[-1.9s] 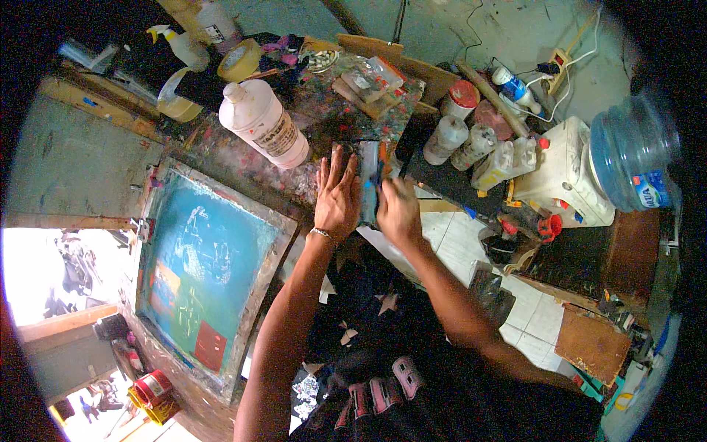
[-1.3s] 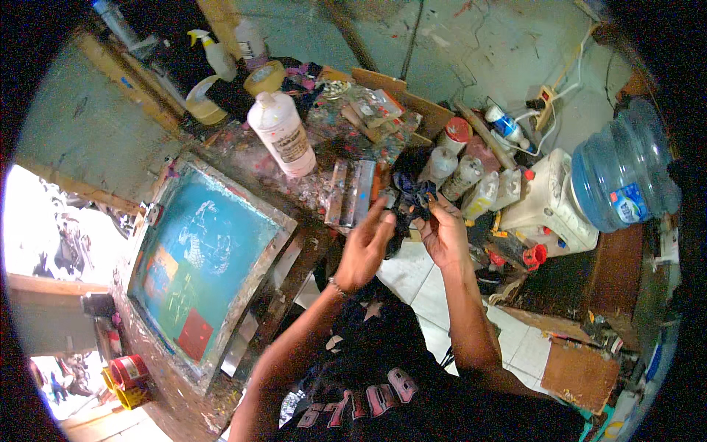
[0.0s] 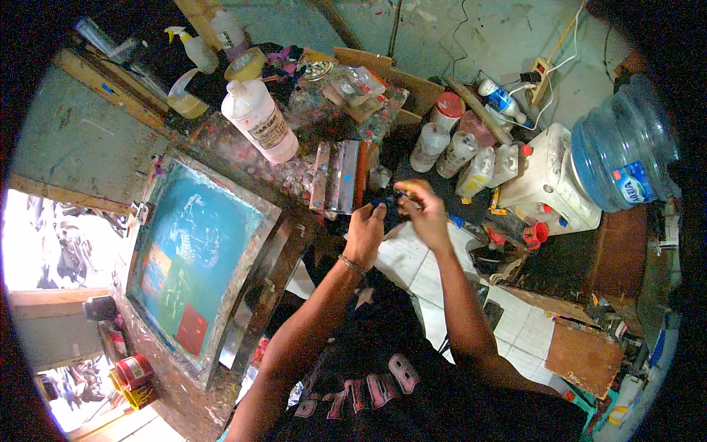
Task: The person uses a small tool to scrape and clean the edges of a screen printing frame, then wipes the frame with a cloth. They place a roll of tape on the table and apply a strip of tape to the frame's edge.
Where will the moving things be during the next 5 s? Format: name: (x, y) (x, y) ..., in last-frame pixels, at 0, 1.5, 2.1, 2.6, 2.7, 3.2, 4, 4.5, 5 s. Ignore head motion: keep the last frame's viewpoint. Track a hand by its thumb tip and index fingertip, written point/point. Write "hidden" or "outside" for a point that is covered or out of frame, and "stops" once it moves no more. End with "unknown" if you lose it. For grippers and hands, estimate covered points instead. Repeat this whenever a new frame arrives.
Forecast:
squeegee with orange blade: (340, 177) (343, 176) (323, 153) (335, 196) (335, 198) (351, 197) stops
dark blue rag: (388, 207) (363, 220) (433, 221) (389, 171) (380, 163) (362, 214) (360, 172) (361, 229) (362, 236)
left hand: (386, 205)/(393, 204) (334, 217)/(338, 176) (313, 171)/(312, 151) (335, 160)/(337, 159) (334, 160)/(336, 156) (338, 161)/(331, 152) stops
right hand: (401, 194)/(399, 184) (366, 227)/(360, 211) (432, 215)/(425, 215) (394, 169)/(389, 169) (377, 163)/(378, 159) (372, 219)/(363, 205) (368, 184)/(364, 174) (370, 236)/(363, 220) (375, 248)/(365, 233)

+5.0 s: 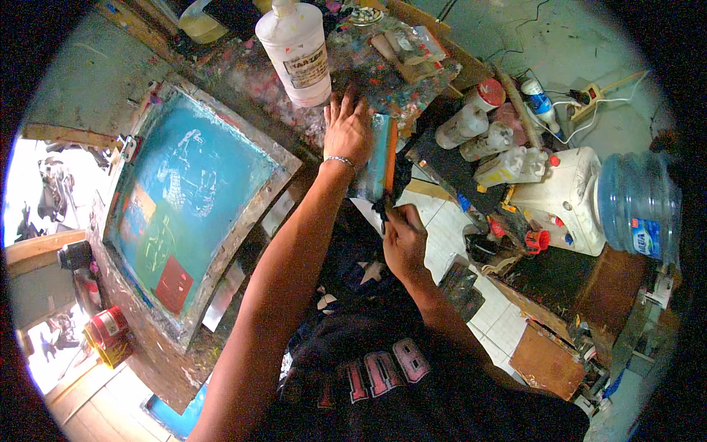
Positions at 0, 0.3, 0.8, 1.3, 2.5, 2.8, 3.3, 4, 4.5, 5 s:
squeegee with orange blade: (376, 158) (387, 155) (395, 134) (162, 122) (164, 130) (159, 132) stops
dark blue rag: (382, 206) (430, 211) (459, 183) (457, 178) (438, 177) (437, 177) (432, 175) (427, 173) stops
left hand: (367, 117)/(362, 104) (370, 122)/(361, 99) (394, 156)/(367, 127) (165, 140)/(151, 121) (160, 134)/(151, 118) (157, 135)/(149, 119) stops
right hand: (393, 221)/(386, 203) (439, 219)/(435, 208) (460, 188)/(463, 180) (461, 184)/(464, 178) (443, 178)/(449, 169) (442, 179)/(447, 171) (439, 178)/(445, 170) (438, 175)/(443, 169) (437, 172)/(442, 162) (434, 173)/(439, 163)

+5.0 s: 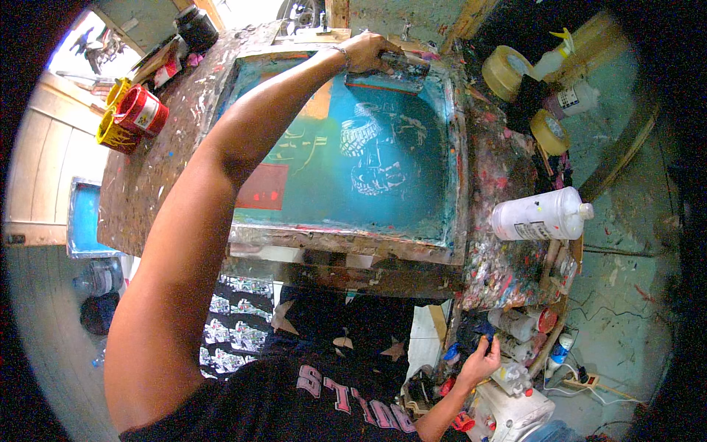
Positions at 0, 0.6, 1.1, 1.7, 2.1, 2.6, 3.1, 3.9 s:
squeegee with orange blade: (390, 74) (384, 91) (382, 118) (417, 132) (371, 136) (356, 137) (403, 225) (386, 232)
dark blue rag: (478, 330) (479, 333) (487, 339) (485, 340) (470, 319) (491, 309) (496, 312) (498, 293)
left hand: (388, 72)/(402, 53) (385, 93)/(394, 70) (381, 120)/(396, 98) (419, 124)/(428, 104) (356, 132)/(357, 99) (341, 144)/(338, 114) (379, 234)/(397, 208) (496, 285)/(498, 269)
right hand: (484, 337)/(490, 333) (486, 339)/(490, 336) (488, 346)/(490, 342) (486, 344)/(489, 340) (471, 321)/(475, 312) (517, 305)/(509, 303) (519, 313)/(514, 298) (501, 300)/(501, 282)

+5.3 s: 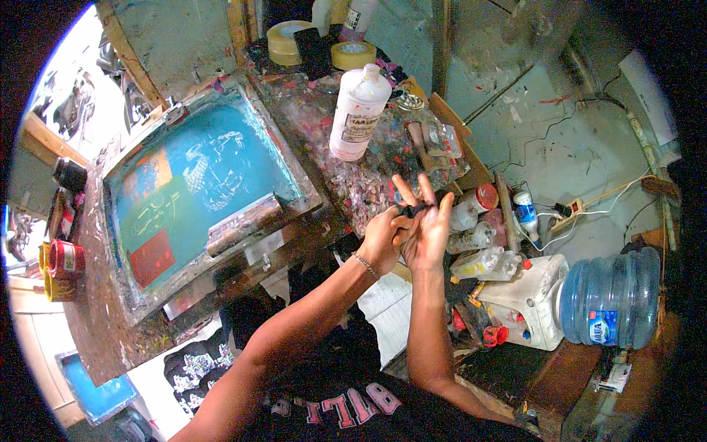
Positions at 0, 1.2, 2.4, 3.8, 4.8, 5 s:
squeegee with orange blade: (244, 224) (244, 224) (244, 224) (382, 71) (367, 47) (367, 47)
dark blue rag: (411, 211) (418, 64) hidden hidden hidden hidden
white plastic solvent bottle: (359, 113) (359, 113) (108, 127) (67, 205) stops
left hand: (396, 209)/(408, 200) (323, 288)/(340, 282) (138, 155)/(104, 149) (107, 261)/(101, 256) (141, 257)/(140, 249) (176, 249)/(174, 236)
right hand: (459, 198)/(417, 168) (417, 67)/(417, 61) (107, 154)/(115, 111) (392, 65)/(395, 68) (443, 101)/(455, 99) (445, 159)/(473, 140)

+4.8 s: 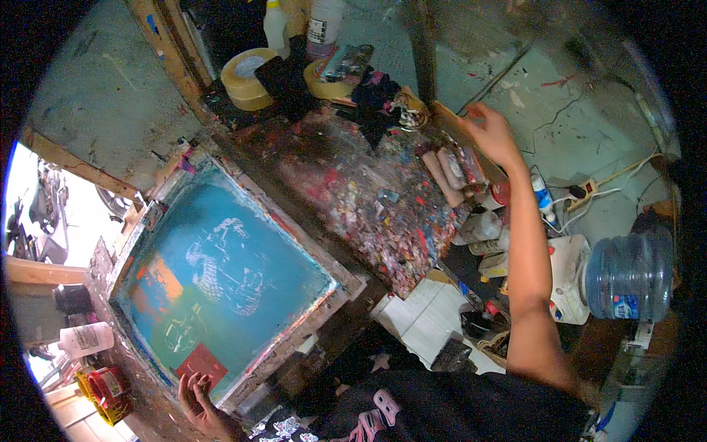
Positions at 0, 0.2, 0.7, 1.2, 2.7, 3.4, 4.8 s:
squeegee with orange blade: (346, 64) (346, 64) (346, 64) (346, 64) (370, 79) (360, 87) hidden
roll of clear yellowish tape: (326, 80) (326, 80) (326, 80) (326, 80) (319, 19) (230, 266) (252, 394)
left hand: (194, 384)/(186, 372) (227, 370)/(217, 356) (253, 371)/(245, 360) (213, 257)/(207, 241) (328, 10)/(312, 13) (170, 287)/(190, 265) (287, 418)/(242, 410)
right hand: (454, 119)/(463, 108) (467, 186)/(490, 153) (416, 151)/(445, 108) (323, 136)/(327, 129) (379, 85)/(381, 90) (369, 94)/(377, 95) (240, 356)/(232, 360)

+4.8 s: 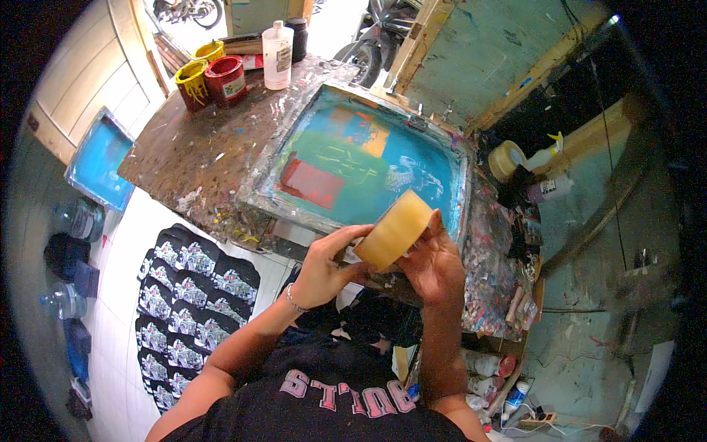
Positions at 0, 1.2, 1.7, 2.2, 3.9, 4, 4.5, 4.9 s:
roll of clear yellowish tape: (393, 231) (368, 297) (332, 331) (359, 316) (459, 338) (471, 334) (502, 335) (489, 321)
left hand: (372, 269)/(371, 225) (368, 285)/(370, 282) (338, 315)/(342, 317) (314, 318)/(314, 308) (121, 35)/(120, 29) (108, 45)/(106, 36) (56, 95)/(68, 72) (78, 63)/(86, 55)
right hand: (440, 214)/(409, 210) (335, 348)/(347, 300) (357, 330)/(340, 289) (360, 339)/(373, 311) (429, 375)/(425, 362) (441, 382)/(438, 370) (486, 400)/(485, 382) (474, 360)/(480, 345)

